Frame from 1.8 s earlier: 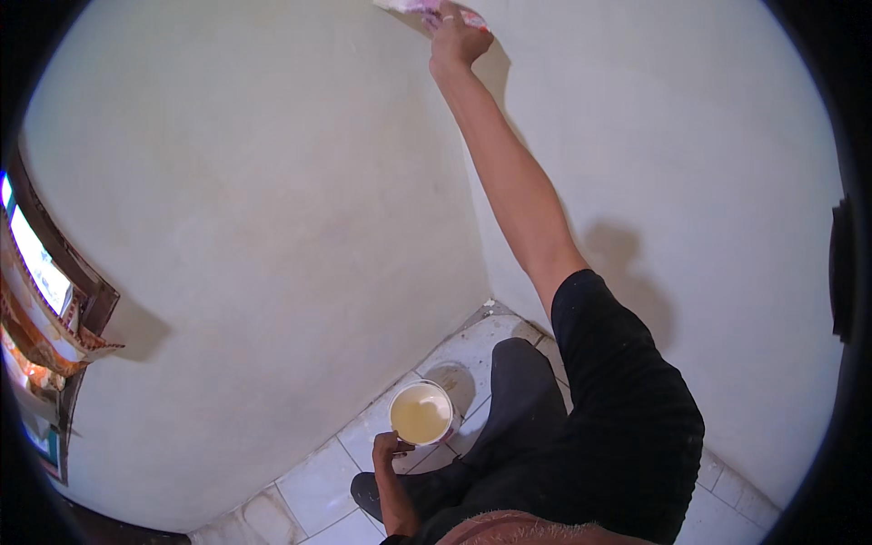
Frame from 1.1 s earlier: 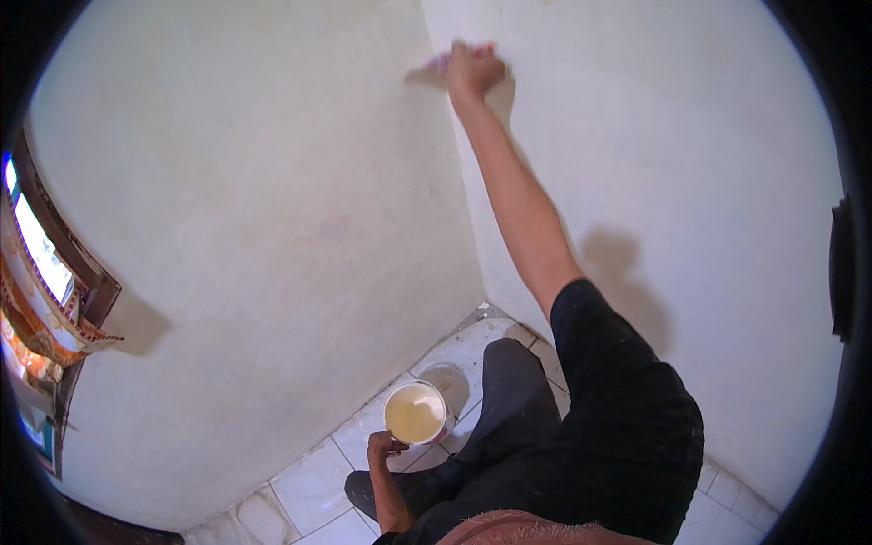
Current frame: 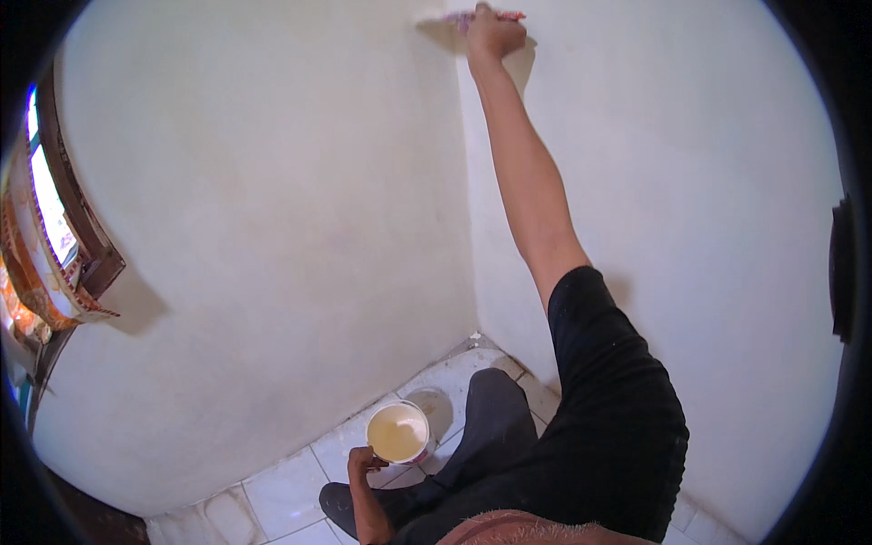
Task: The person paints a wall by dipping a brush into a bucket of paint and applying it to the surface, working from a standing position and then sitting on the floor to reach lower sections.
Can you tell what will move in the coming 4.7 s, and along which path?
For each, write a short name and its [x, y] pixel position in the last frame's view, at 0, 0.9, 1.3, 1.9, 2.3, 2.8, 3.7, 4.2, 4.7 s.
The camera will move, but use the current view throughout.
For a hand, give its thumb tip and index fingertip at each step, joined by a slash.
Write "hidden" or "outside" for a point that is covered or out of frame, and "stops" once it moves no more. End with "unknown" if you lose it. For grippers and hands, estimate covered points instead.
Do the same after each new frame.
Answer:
pink paintbrush: [465, 19] [454, 86] [473, 27] [469, 189] [468, 130] [458, 228] [396, 414] [386, 430] [393, 429]
left hand: [372, 444]/[380, 455] [380, 451]/[382, 460] [379, 446]/[382, 457] [383, 455]/[378, 458] [389, 463]/[387, 460] [380, 456]/[378, 463] [371, 446]/[384, 455] stops
right hand: [481, 5]/[483, 21] [468, 66]/[474, 81] [485, 14]/[498, 33] [482, 177]/[486, 189] [483, 129]/[482, 135] [468, 214]/[474, 220] [398, 414]/[400, 410] [385, 430]/[391, 429] [391, 433]/[399, 425]

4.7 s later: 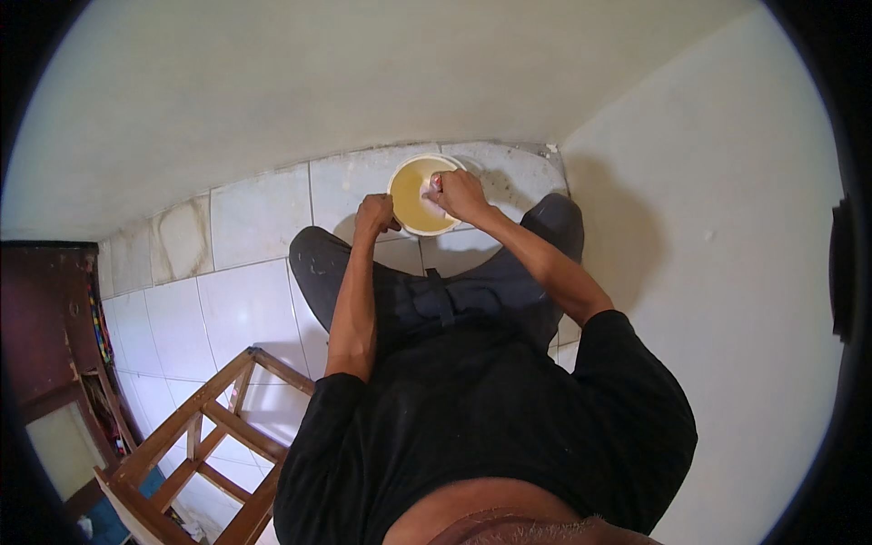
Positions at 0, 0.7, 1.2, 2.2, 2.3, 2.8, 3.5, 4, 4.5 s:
pink paintbrush: [432, 192] [428, 166] [404, 192] [441, 180] [437, 164] [525, 125] hidden hidden [672, 27]
white paint bucket: [426, 195] [421, 199] [407, 192] [429, 195] [420, 198] [423, 196] [421, 198] [429, 195] [419, 198]
left hand: [393, 198]/[396, 212] [393, 219]/[386, 221] [372, 205]/[366, 202] [397, 223]/[394, 216] [389, 226]/[388, 222] [391, 201]/[393, 212] [386, 200]/[388, 212] [394, 195]/[397, 208] [383, 203]/[386, 215]
right hand: [428, 195]/[440, 191] [423, 172]/[436, 171] [397, 189]/[412, 185] [438, 171]/[450, 169] [432, 174]/[441, 171] [545, 119]/[537, 125] unknown

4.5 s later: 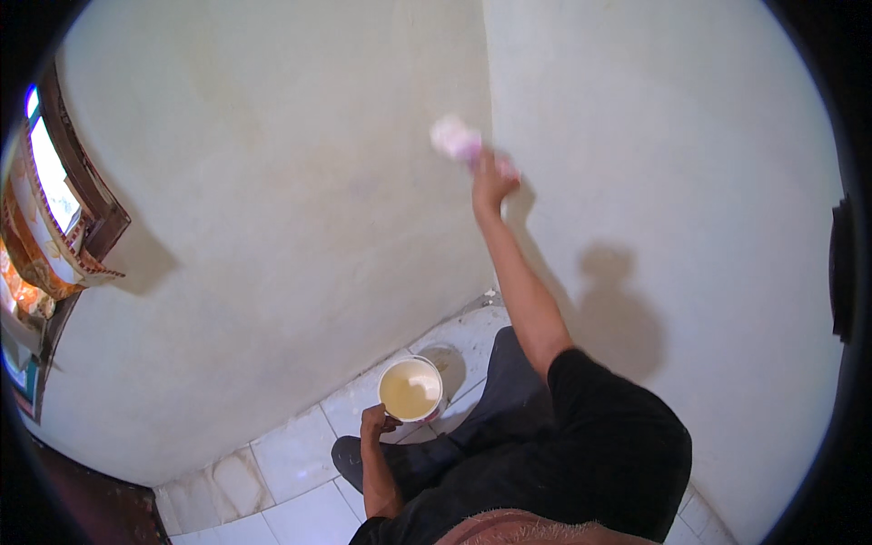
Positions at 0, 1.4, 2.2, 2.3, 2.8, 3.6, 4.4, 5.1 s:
pink paintbrush: [473, 150] hidden [430, 279] [423, 294] [405, 384] [418, 385] [415, 358] outside
left hand: [386, 405]/[394, 412] [385, 405]/[395, 410] [406, 418]/[404, 418] [405, 419]/[403, 418] [395, 404]/[397, 410] [403, 407]/[397, 409] [402, 412]/[402, 415] [389, 399]/[398, 405]
right hand: [482, 150]/[483, 162] [458, 16]/[459, 30] [444, 270]/[446, 273] [435, 284]/[438, 286] [404, 388]/[409, 384] [415, 391]/[421, 379] [415, 351]/[421, 350] outside

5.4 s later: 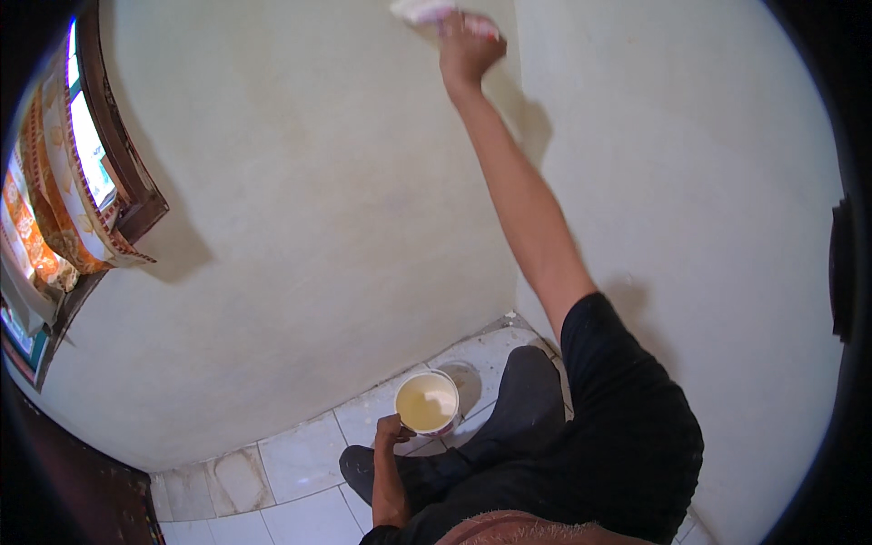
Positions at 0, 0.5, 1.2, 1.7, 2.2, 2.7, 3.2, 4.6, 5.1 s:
pink paintbrush: [441, 15] [472, 119] [468, 148] [474, 156] [480, 163] [468, 200] [456, 234] [418, 384] [426, 403]
left hand: [401, 413]/[409, 421] [402, 413]/[410, 421] [399, 415]/[408, 424] [398, 414]/[407, 424] [402, 415]/[409, 423] [400, 415]/[409, 423] [413, 428]/[413, 428] [417, 437]/[411, 432] [419, 427]/[414, 426]
right hand: [452, 15]/[459, 30] [483, 98]/[486, 114] [482, 137]/[480, 151] outside [497, 154]/[492, 168] outside [478, 225]/[474, 231] [431, 393]/[428, 387] [420, 404]/[429, 400]

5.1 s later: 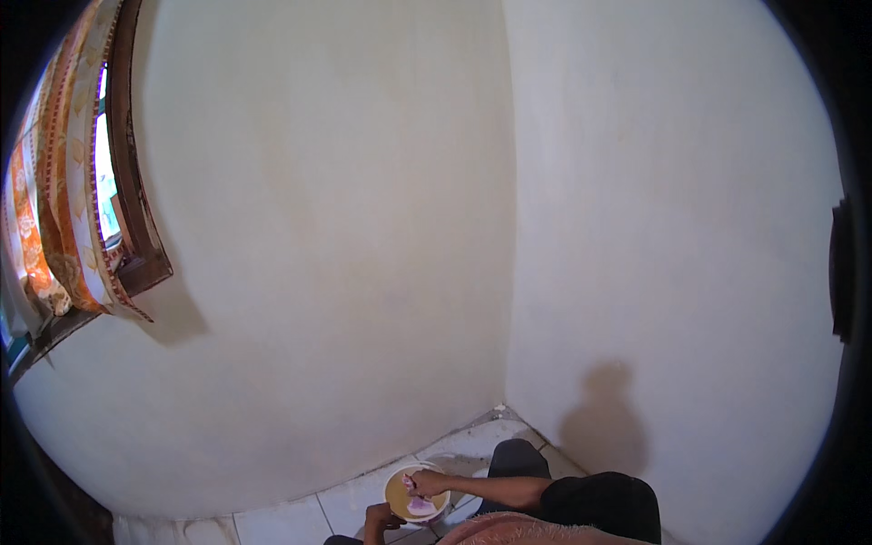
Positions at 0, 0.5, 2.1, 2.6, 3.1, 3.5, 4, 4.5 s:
pink paintbrush: [414, 495] [404, 469] [409, 491] [419, 400] [415, 354] [410, 303] [409, 308] [408, 314]
left hand: [406, 517]/[400, 517] [405, 522]/[400, 516] [391, 514]/[392, 515] [388, 505]/[395, 513] stops
right hand: [408, 496]/[418, 492] [402, 477]/[405, 467] [411, 480]/[415, 480] [429, 393]/[431, 390] [409, 93]/[407, 84] [425, 313]/[407, 302] [395, 75]/[399, 76] [421, 320]/[402, 313]

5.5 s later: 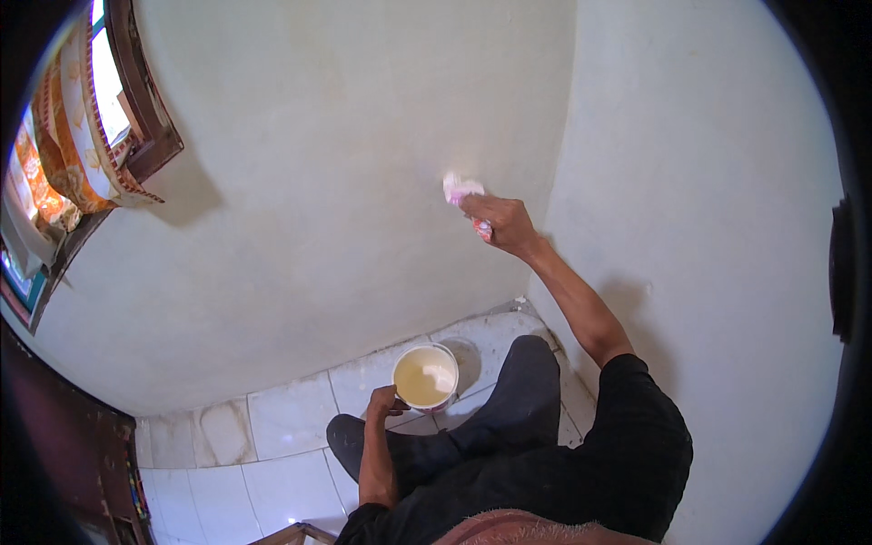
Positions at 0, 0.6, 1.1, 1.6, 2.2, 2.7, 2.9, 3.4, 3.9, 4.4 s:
pink paintbrush: [467, 203] [462, 218] [458, 228] [524, 91] [425, 363] [414, 374] [426, 388] [425, 352] [426, 368] [424, 377]
left hand: [397, 385]/[405, 394] [410, 389]/[414, 393] [415, 405]/[411, 399] [397, 385]/[406, 396] [404, 386]/[408, 396] [414, 408]/[406, 403] [414, 414]/[410, 406] [407, 394]/[407, 396] [399, 388]/[405, 394] [401, 384]/[408, 392]
right hand: [476, 209]/[463, 197] outside [472, 232]/[456, 222] [499, 78]/[500, 59] [427, 364]/[428, 359] [411, 375]/[421, 375] [418, 391]/[435, 386] [422, 356]/[428, 354] [421, 367]/[430, 361] [419, 376]/[427, 366]

